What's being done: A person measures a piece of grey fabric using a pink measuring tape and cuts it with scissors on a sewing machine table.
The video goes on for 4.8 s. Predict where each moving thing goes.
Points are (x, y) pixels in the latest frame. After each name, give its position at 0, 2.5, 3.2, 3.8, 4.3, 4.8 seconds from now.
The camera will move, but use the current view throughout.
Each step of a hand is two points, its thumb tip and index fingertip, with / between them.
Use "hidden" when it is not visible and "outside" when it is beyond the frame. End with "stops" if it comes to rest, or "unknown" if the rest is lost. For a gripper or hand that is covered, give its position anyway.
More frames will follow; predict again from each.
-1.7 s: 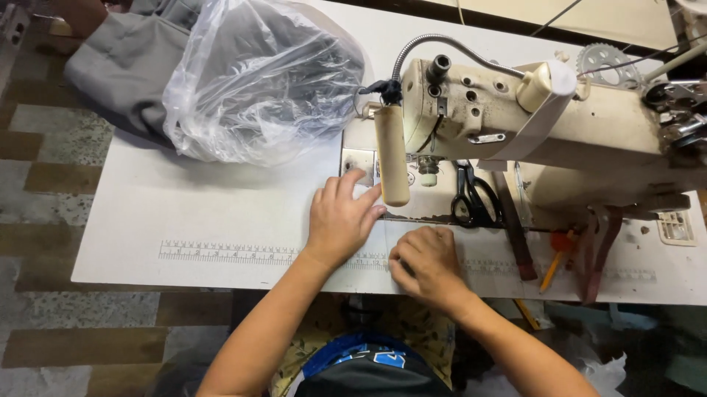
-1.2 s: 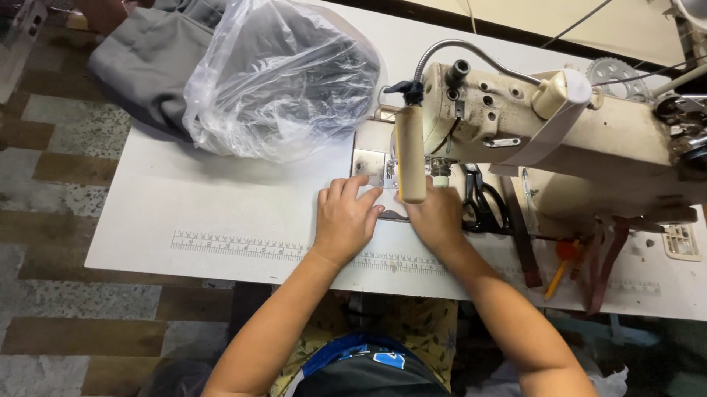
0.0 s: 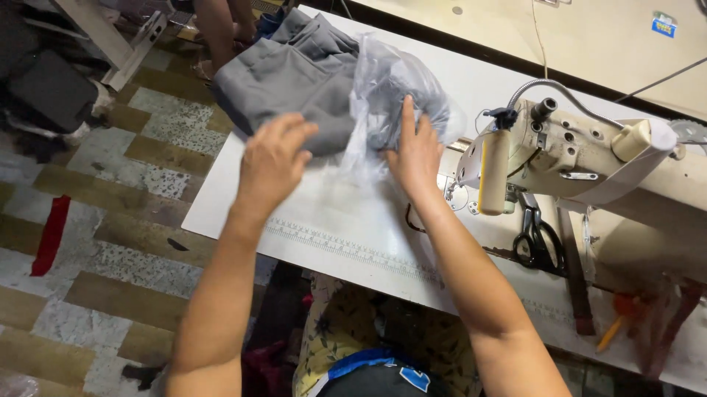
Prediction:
grey fabric trousers: (293, 88) (341, 175) (368, 190) (330, 174) (320, 176) (323, 84)
left hand: (308, 155)/(316, 128) (375, 212)/(362, 171) (291, 121)/(280, 111) (307, 146)/(276, 86) (330, 206)/(304, 138) (312, 134)/(312, 126)
right hand: (388, 153)/(411, 98) (512, 394)/(507, 347) (417, 294)/(408, 276) (341, 291)/(330, 268) (386, 199)/(396, 161) (398, 210)/(391, 204)

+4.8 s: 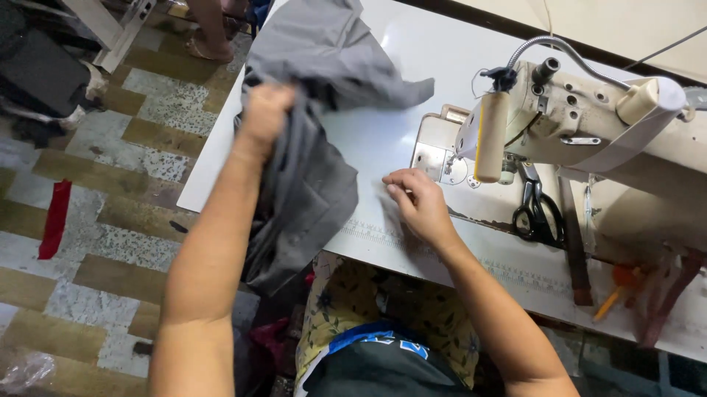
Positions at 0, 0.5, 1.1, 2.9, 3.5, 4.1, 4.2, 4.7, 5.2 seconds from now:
pink measuring tape: (664, 296) (664, 296) (664, 296) (704, 272) (522, 293) (471, 278) (464, 278) (463, 275) (456, 290)
grey fabric trousers: (315, 55) (315, 60) (327, 83) stops
grey fabric trousers: (304, 193) (316, 188) (314, 148) (296, 163) stops
left hand: (303, 109)/(303, 100) (219, 65)/(224, 71) (188, 78)/(178, 66) unknown
right hand: (392, 185)/(385, 179) (380, 200)/(378, 183) (359, 194)/(341, 175) (677, 270)/outside (517, 303)/(513, 276) (499, 261)/(498, 283) (491, 261)/(492, 286) (499, 261)/(503, 253) (483, 287)/(475, 280)

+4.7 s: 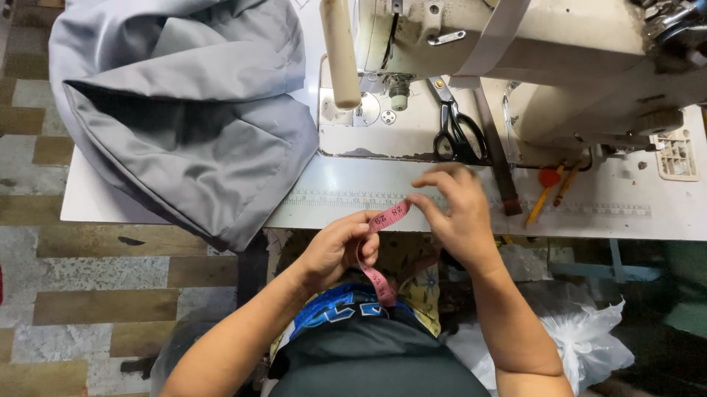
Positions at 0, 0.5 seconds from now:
pink measuring tape: (387, 218) (383, 236)
left hand: (364, 226)/(387, 214) (376, 238)/(388, 224)
right hand: (413, 195)/(415, 186) (405, 225)/(397, 220)

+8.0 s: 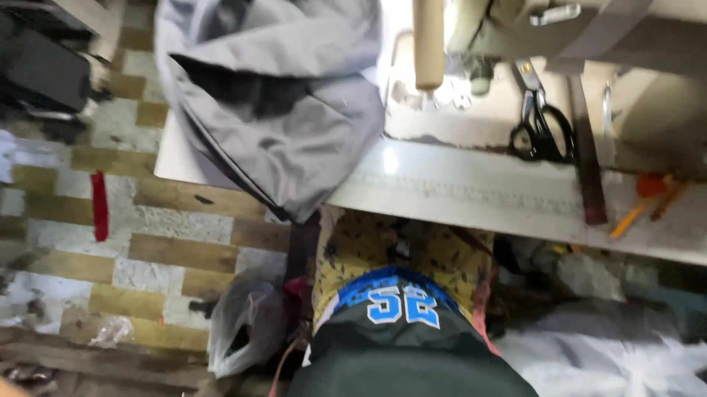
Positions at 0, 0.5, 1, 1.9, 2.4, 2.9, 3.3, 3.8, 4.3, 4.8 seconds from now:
pink measuring tape: hidden hidden hidden (411, 348) (325, 254) (409, 343) (407, 280) (404, 262) (335, 239) (336, 247)
grey fabric trousers: (260, 28) (260, 28) (260, 28) (260, 28) (260, 28) (260, 28) (260, 28) (225, 46) (207, 51) (200, 151)
grey fabric trousers: (287, 132) (287, 132) (287, 132) (287, 132) (287, 132) (287, 132) (287, 132) (281, 143) (271, 141) (283, 128)

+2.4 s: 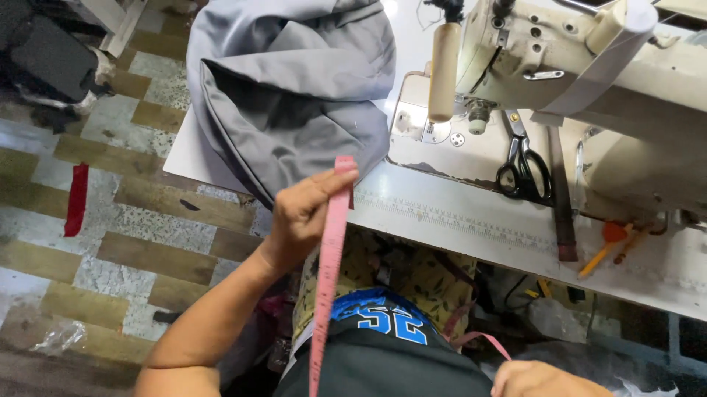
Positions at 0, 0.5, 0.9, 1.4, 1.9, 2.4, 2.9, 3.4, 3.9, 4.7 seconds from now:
pink measuring tape: (330, 254) (399, 348) (399, 292) (397, 274) (332, 248) (333, 255) (394, 263) (338, 269) (372, 308) (408, 348)
grey fabric trousers: (282, 33) (282, 33) (282, 33) (265, 60) (244, 60) (218, 148) (248, 190) (254, 188) (238, 48) (244, 103)
grey fabric trousers: (296, 132) (296, 132) (296, 132) (301, 150) (288, 147) (302, 136) (334, 157) (299, 137) (305, 232) (437, 297)
left hand: (332, 194)/(351, 174) (372, 245)/(387, 255) (340, 135)/(346, 98) outside (134, 36)/(132, 25) (297, 137)/(289, 116) (288, 147)/(289, 132) (245, 132)/(241, 121) (226, 121)/(218, 97) (278, 172)/(291, 143)

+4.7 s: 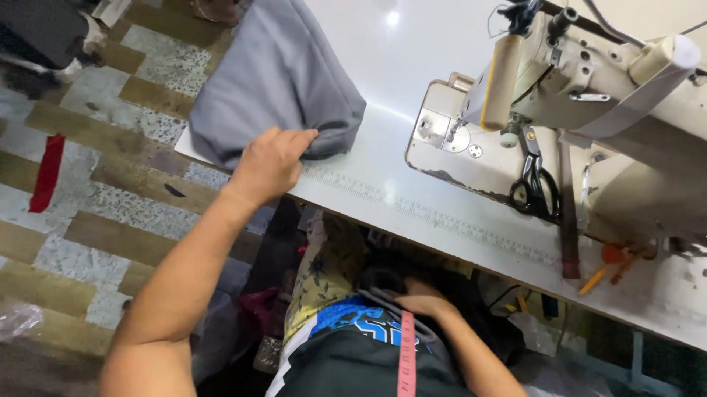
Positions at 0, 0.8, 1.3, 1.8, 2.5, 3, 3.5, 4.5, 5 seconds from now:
pink measuring tape: (408, 353) (386, 290) (354, 321) (515, 331) (389, 257) (373, 247) (357, 253) (381, 255) (343, 261)
grey fabric trousers: (276, 88) (292, 143) (283, 137) (372, 218) (354, 202) (346, 200) (387, 214) (390, 212) (376, 213)
grey fabric trousers: (442, 303) (478, 332) stops
left hand: (298, 163)/(316, 134) (333, 236)/(357, 222) (238, 13)/outside (294, 94)/(298, 85) (324, 111)/(322, 106) (318, 103)/(319, 105) (316, 102)/(318, 107) (316, 97)/(317, 101) (318, 100)/(315, 109)
right hand: (385, 298)/(399, 287) (391, 204)/(411, 150) (325, 204)/(332, 179) (516, 248)/(519, 243) (348, 123)/(350, 141) (332, 137)/(335, 117) unknown

